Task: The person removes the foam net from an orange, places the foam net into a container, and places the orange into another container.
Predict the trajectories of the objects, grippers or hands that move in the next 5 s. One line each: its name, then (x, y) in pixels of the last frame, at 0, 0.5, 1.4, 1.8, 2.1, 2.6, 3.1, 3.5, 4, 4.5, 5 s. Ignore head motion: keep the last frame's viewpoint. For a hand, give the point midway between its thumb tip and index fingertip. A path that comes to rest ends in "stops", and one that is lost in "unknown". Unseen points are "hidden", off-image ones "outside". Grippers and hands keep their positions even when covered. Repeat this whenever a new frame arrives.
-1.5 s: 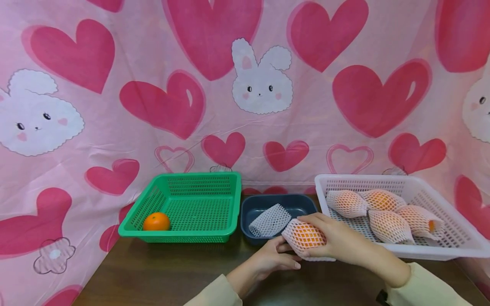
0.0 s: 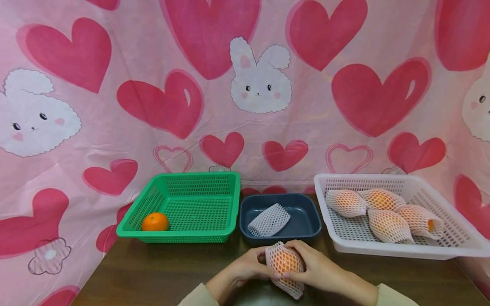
orange: (286, 265) (288, 269) (292, 273) (292, 275) (291, 275) (287, 273) (287, 278) (286, 277) stops
white foam net: (285, 268) (287, 270) (292, 274) (292, 276) (291, 276) (287, 274) (287, 276) (286, 277) stops

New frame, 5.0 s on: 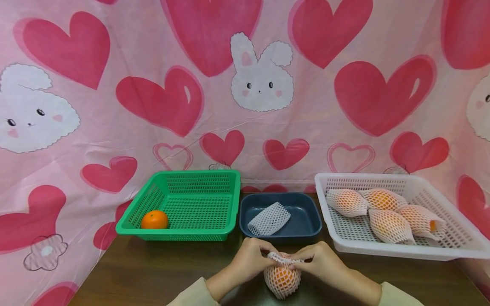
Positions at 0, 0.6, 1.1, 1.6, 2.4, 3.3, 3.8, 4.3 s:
left hand: (282, 264) (284, 263) (282, 271) (278, 266) (276, 273) (284, 267) (282, 265) (280, 263)

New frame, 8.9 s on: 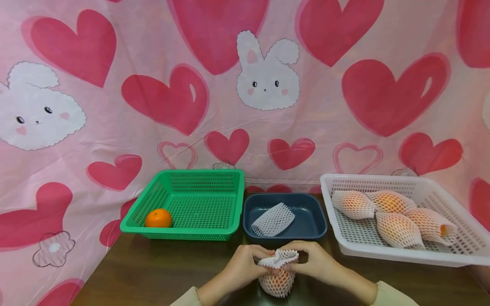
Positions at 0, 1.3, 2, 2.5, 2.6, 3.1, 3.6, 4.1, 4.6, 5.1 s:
white foam net: (277, 272) (276, 265) (274, 259) (275, 255) (275, 254) (279, 244) (287, 214) (287, 210) (288, 213) (285, 216)
left hand: (278, 270) (276, 268) (271, 259) (279, 264) (280, 265) (280, 268) (281, 275) stops
right hand: (282, 263) (284, 261) (280, 255) (279, 251) (279, 250) (283, 237) (295, 208) (294, 204) (301, 205) (290, 211)

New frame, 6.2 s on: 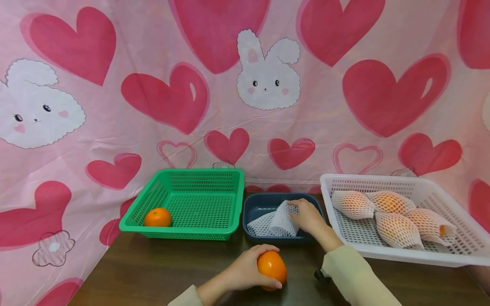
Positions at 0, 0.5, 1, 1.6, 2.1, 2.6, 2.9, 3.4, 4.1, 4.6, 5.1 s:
orange: (271, 269) (266, 263) (249, 251) (231, 233) (207, 215) (192, 209) (188, 211) (184, 215) (181, 219) stops
left hand: (280, 270) (276, 262) (258, 246) (238, 227) (213, 208) (196, 203) (192, 206) (188, 212) (185, 216) stops
right hand: (289, 211) (278, 205) (260, 212) (243, 217) (236, 218) stops

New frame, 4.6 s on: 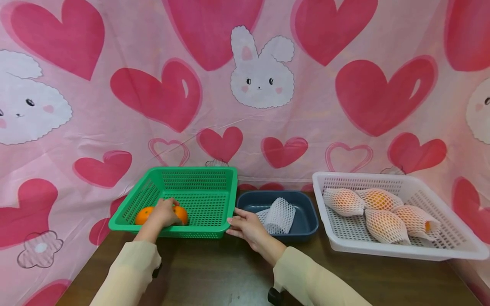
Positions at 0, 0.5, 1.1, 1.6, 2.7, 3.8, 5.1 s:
left hand: (179, 216) (177, 216) (184, 201) (202, 190) (274, 199) (321, 217) (329, 220)
right hand: (229, 215) (229, 216) (234, 216) (247, 210) (330, 180) (347, 192) (345, 205)

